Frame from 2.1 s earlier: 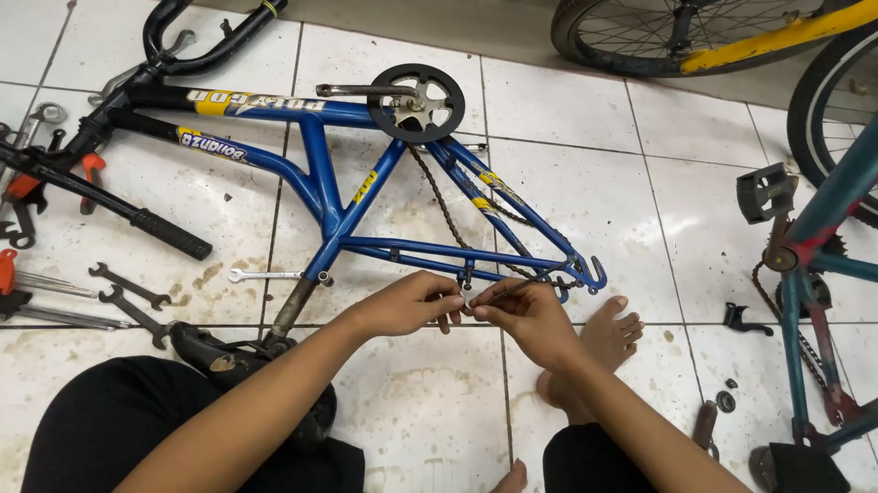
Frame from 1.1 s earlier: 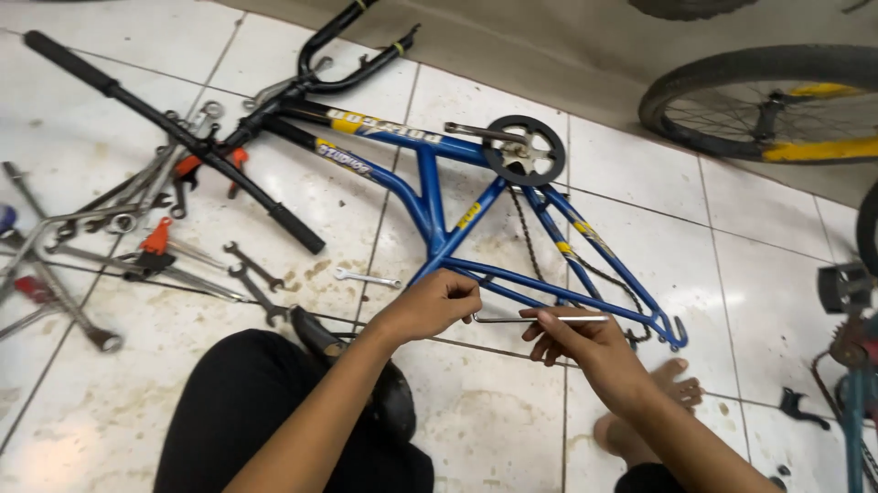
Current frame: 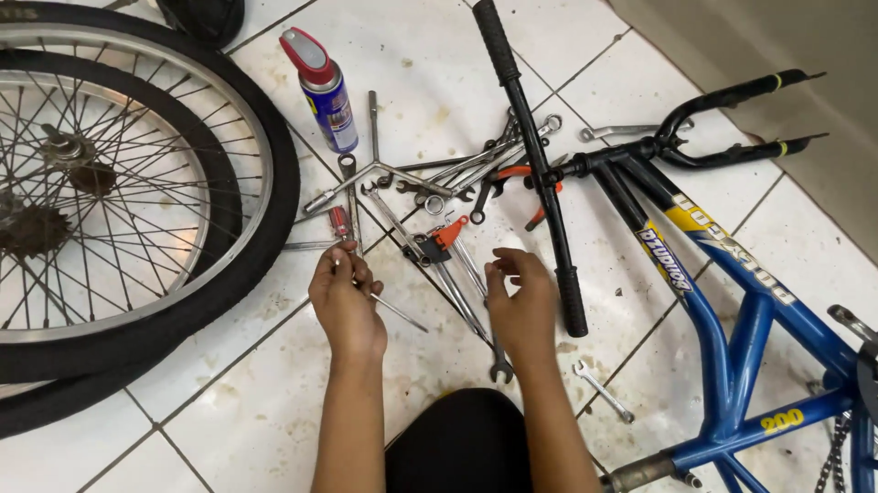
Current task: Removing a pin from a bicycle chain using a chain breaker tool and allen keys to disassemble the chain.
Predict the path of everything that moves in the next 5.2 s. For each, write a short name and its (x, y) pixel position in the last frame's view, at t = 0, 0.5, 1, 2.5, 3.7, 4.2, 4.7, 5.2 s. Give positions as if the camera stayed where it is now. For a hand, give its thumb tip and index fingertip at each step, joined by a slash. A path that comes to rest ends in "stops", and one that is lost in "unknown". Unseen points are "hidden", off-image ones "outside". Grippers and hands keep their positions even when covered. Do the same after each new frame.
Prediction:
allen key set in black and orange holders: (439, 244) (439, 244) (431, 248) (413, 252) (396, 245) (433, 249) (461, 272) (460, 272)
long silver allen key: (395, 310) (377, 310) (398, 329) stops
dark open-end wrench: (498, 355) hidden hidden hidden (488, 308) (467, 296) hidden hidden
left hand: (335, 249)/(353, 244) (351, 251)/(371, 249) (413, 273)/(393, 262) (426, 246)/(433, 258) (401, 242)/(413, 252) (433, 252)/(434, 270) (460, 275)/(441, 272) (461, 278)/(458, 275)
right hand: (489, 268)/(493, 254) (432, 302)/(444, 288) (451, 296)/(471, 276) (429, 324)/(458, 283) (490, 334)/(502, 316) (441, 334)/(458, 316) (469, 307)/(463, 316) (482, 308)/(462, 319)

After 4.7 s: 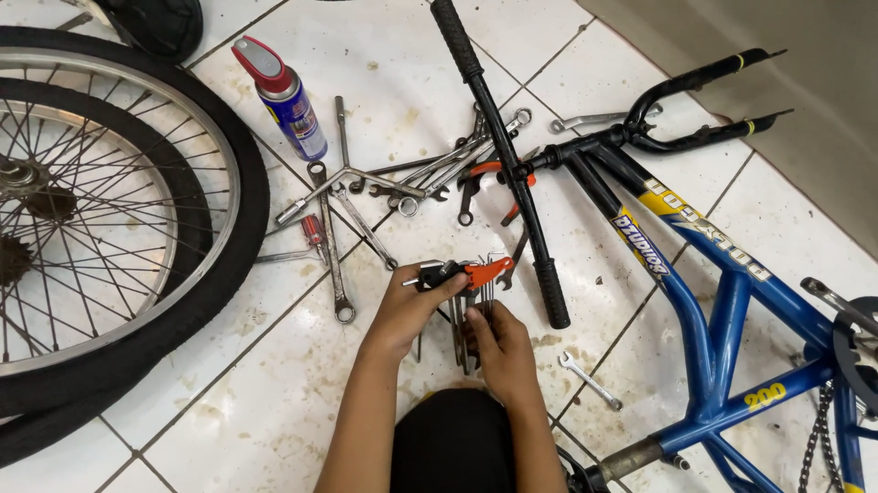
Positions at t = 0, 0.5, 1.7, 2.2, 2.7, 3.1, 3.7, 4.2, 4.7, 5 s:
allen key set in black and orange holders: (460, 278) (458, 278) (480, 307) (484, 312) (499, 311) (512, 321) (571, 315) (541, 321) (513, 288) (437, 256)
thin silver allen key: hidden hidden hidden hidden hidden hidden hidden hidden (661, 326) (596, 339)
left hand: (459, 280)/(440, 276) (460, 284)/(456, 280) (473, 314)/(493, 294) (489, 325)/(501, 303) (495, 323)/(505, 295) (508, 332)/(511, 283) (488, 316)/(508, 284) (505, 314)/(514, 281) (491, 286)/(495, 266) (425, 263)/(406, 237)
right hand: (470, 313)/(464, 322) (483, 314)/(463, 325) (491, 347)/(541, 283) (507, 339)/(521, 318) (536, 337)/(539, 324) (544, 345)/(546, 330) (453, 345)/(449, 316) (466, 314)/(443, 306) (790, 332)/(787, 316) (673, 330)/(666, 320)

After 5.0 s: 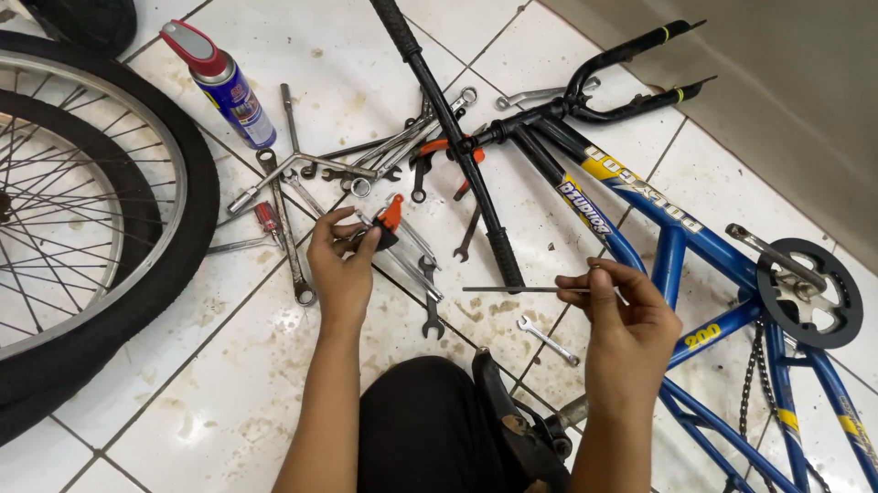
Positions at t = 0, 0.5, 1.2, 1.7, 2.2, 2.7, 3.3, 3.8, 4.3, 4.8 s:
allen key set in black and orange holders: (386, 227) (376, 242) (388, 263) stops
thin silver allen key: (532, 289) (492, 309) (642, 379) outside outside outside outside outside outside outside
left hand: (376, 236)/(355, 211) (369, 245)/(353, 230) (615, 401)/(625, 414) outside outside (671, 454)/(686, 451) outside outside/(727, 491) (745, 490)/(729, 489) (742, 484)/outside
right hand: (597, 272)/(592, 265) (554, 283)/(549, 274) (670, 357)/(666, 337) outside outside/(720, 480) outside outside outside outside outside

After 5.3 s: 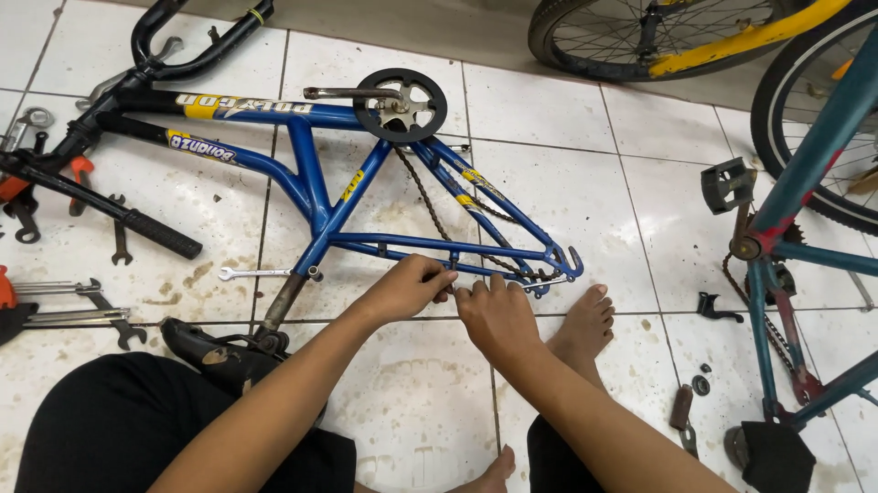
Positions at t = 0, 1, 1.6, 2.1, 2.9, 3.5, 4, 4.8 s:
thin silver allen key: (528, 288) (447, 295) (460, 292) (489, 300) (504, 295) (498, 294) (425, 274) (425, 306)
left hand: (450, 275)/(451, 293) (435, 280)/(437, 290) (439, 273)/(449, 287) (441, 294)/(442, 290) (447, 287)/(451, 292) (455, 290)/(458, 304) (377, 211)/(418, 224) (412, 311)/(424, 317)
right hand: (481, 298)/(475, 295) (465, 310)/(469, 295) (482, 278)/(468, 284) (489, 292)/(471, 302) (496, 289)/(478, 295) (485, 291)/(472, 296) (436, 289)/(435, 292) (444, 309)/(446, 311)

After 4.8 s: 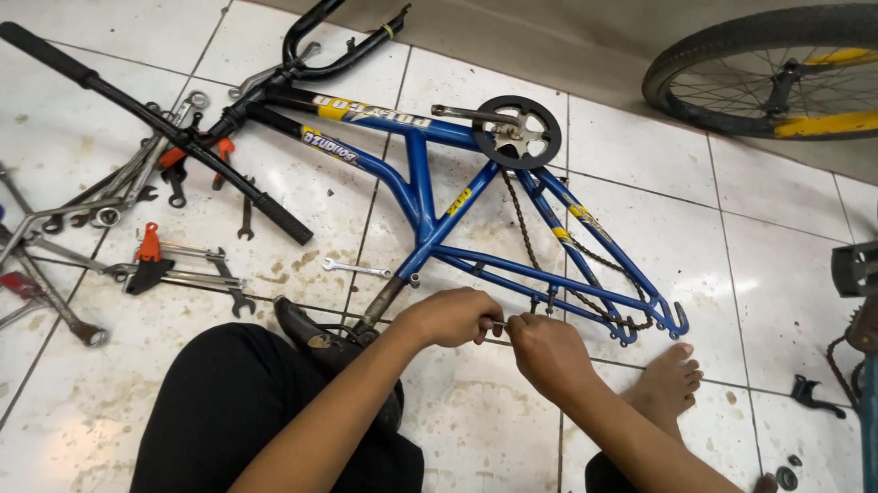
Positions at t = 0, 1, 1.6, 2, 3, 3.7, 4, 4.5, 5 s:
allen key set in black and orange holders: (150, 264) (150, 264) (125, 253) (121, 246) outside outside outside stops
thin silver allen key: (499, 323) (264, 259) (140, 243) (131, 225) outside outside outside outside outside
red-handled screwdriver: (19, 285) (19, 285) (19, 285) (19, 285) (19, 285) (111, 290) (228, 248) (268, 259) (268, 259)
silver combination wrench: (16, 316) (16, 316) (16, 316) (16, 316) (16, 316) (109, 320) (137, 321) (195, 313) (195, 313)
left hand: (487, 325)/(496, 334) (240, 295)/(259, 298) (137, 276)/(154, 280) (124, 260)/(144, 259) (8, 322)/outside outside outside outside outside
right hand: (517, 330)/(517, 333) (337, 309)/(328, 277) (199, 286)/(172, 228) (195, 280)/(165, 222) (74, 281)/(92, 244) (48, 348)/outside (105, 305)/(106, 289) (30, 323)/(21, 327) (151, 295)/(136, 291)

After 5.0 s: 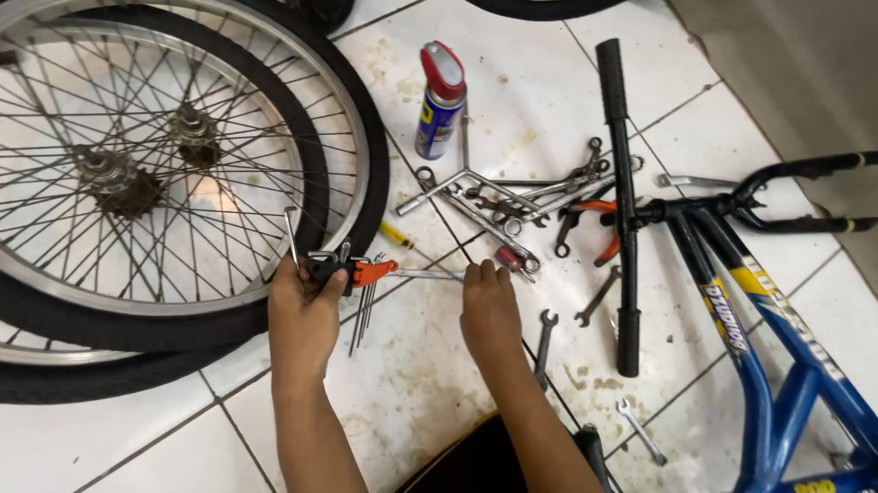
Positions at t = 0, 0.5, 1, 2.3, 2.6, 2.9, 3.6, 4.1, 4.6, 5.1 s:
allen key set in black and orange holders: (348, 274) (620, 365) outside outside outside outside outside outside outside outside
thin silver allen key: (291, 237) (567, 293) (770, 425) outside outside outside outside outside outside outside
left hand: (341, 266)/(323, 273) (602, 345)/(586, 339) (807, 483)/(788, 476) outside outside outside outside outside outside outside
right hand: (477, 293)/(470, 282) (695, 354)/(615, 343) outside/(764, 476) outside outside outside outside outside outside outside

